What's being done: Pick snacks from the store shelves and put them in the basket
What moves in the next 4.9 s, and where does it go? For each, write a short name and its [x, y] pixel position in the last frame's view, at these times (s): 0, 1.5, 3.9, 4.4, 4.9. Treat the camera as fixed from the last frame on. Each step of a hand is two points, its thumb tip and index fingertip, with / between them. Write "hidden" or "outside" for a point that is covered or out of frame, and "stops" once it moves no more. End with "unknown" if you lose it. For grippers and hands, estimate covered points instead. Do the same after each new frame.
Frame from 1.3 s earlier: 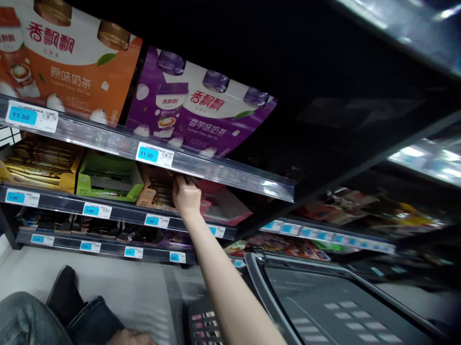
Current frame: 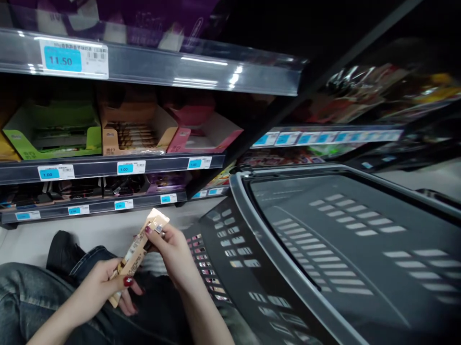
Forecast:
beige milk tea sachet: [137, 254] [118, 233] hidden hidden hidden
left hand: [136, 274]/[136, 276] [84, 230]/[87, 225] [135, 292]/[146, 288] [139, 289]/[146, 283] [144, 290]/[147, 283]
right hand: [144, 225]/[143, 231] [157, 225]/[154, 220] unknown

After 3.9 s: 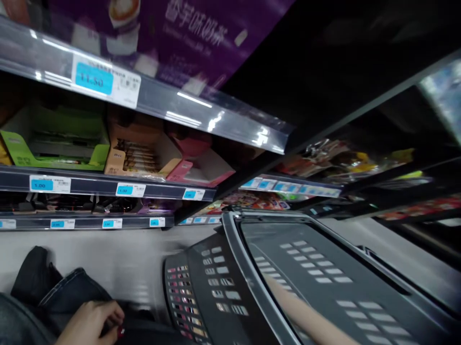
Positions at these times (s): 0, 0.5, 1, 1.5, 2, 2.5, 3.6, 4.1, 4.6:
beige milk tea sachet: hidden hidden [149, 143] [103, 272] [123, 293] [121, 293] [113, 255] [113, 256] [123, 278]
left hand: [113, 332]/[125, 327] [118, 328]/[126, 320] [125, 333]/[128, 322] [97, 314]/[110, 302] [120, 328]/[123, 321] [120, 329]/[123, 335] [72, 262]/[74, 259] [73, 264]/[74, 262] [72, 284]/[76, 271]

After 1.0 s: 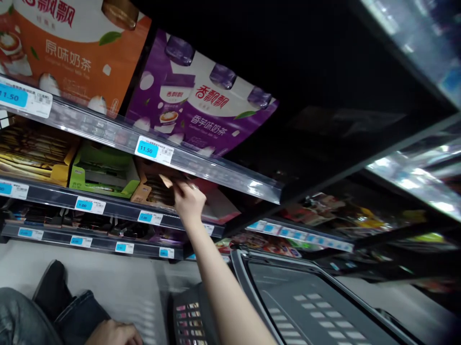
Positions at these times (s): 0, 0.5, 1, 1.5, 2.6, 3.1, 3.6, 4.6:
beige milk tea sachet: [171, 181] [135, 289] [149, 313] [148, 313] [142, 275] [143, 277] [152, 298] [152, 285]
left hand: outside [134, 324]/[138, 320] outside/[145, 344] outside [110, 275]/[107, 275] [111, 277]/[107, 277] [107, 297]/[113, 284] [115, 296]/[103, 316]
right hand: [175, 184]/[170, 181] [149, 306]/[136, 290] [160, 284]/[158, 283] [161, 281]/[159, 282] [177, 279]/[169, 273] [177, 280]/[170, 276] [184, 300]/[192, 311] [189, 287]/[187, 284]

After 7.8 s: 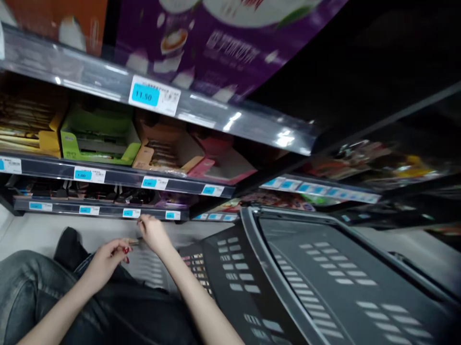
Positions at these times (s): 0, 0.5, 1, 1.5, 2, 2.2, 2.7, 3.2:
beige milk tea sachet: [138, 236] [132, 241] [146, 259] [144, 255] [134, 243] [131, 244] [143, 241] [152, 253]
left hand: [129, 250]/[129, 251] [123, 244]/[127, 244] [152, 289]/[151, 278] [137, 267]/[134, 271] [115, 233]/[107, 227] [113, 232]/[106, 226] [114, 237]/[111, 230] [119, 259]/[120, 259]
right hand: [140, 220]/[140, 219] [129, 243]/[133, 245] [151, 257]/[140, 238] [154, 239]/[153, 244] [162, 238]/[155, 237] [158, 239]/[157, 240] [167, 245]/[170, 239] [184, 253]/[194, 264]

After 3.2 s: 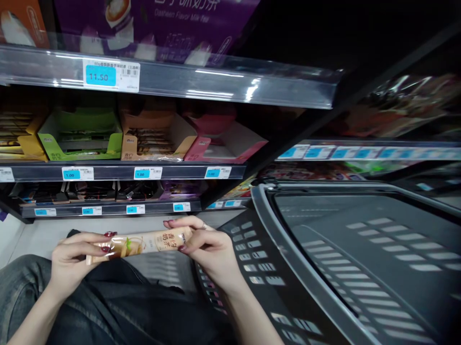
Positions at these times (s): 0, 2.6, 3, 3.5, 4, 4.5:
beige milk tea sachet: hidden hidden [209, 166] [140, 240] [115, 242] [126, 261]
left hand: [107, 254]/[105, 253] [124, 254]/[133, 253] [123, 246]/[131, 246] [124, 250]/[129, 243] [92, 224]/[93, 227] [130, 270]/[133, 269]
right hand: [175, 242]/[185, 253] [135, 122]/[136, 129] [201, 168]/[212, 167] [159, 231]/[156, 231] [127, 255]/[137, 260] [152, 236]/[149, 227]

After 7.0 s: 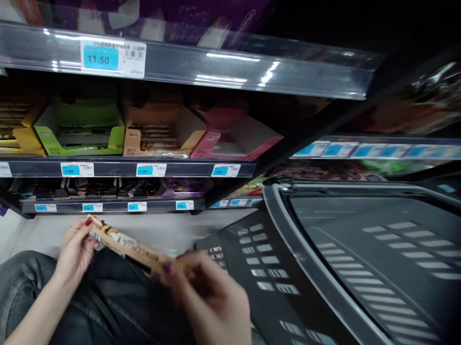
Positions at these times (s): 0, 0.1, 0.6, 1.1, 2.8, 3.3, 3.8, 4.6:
beige milk tea sachet: [130, 249] [130, 242] [140, 263] [138, 257] hidden hidden hidden hidden
left hand: [97, 224]/[94, 222] [91, 223]/[86, 223] [135, 311]/[141, 294] unknown
right hand: [167, 252]/[172, 271] [170, 246]/[175, 264] [139, 225]/[138, 225] [143, 221]/[143, 222] unknown

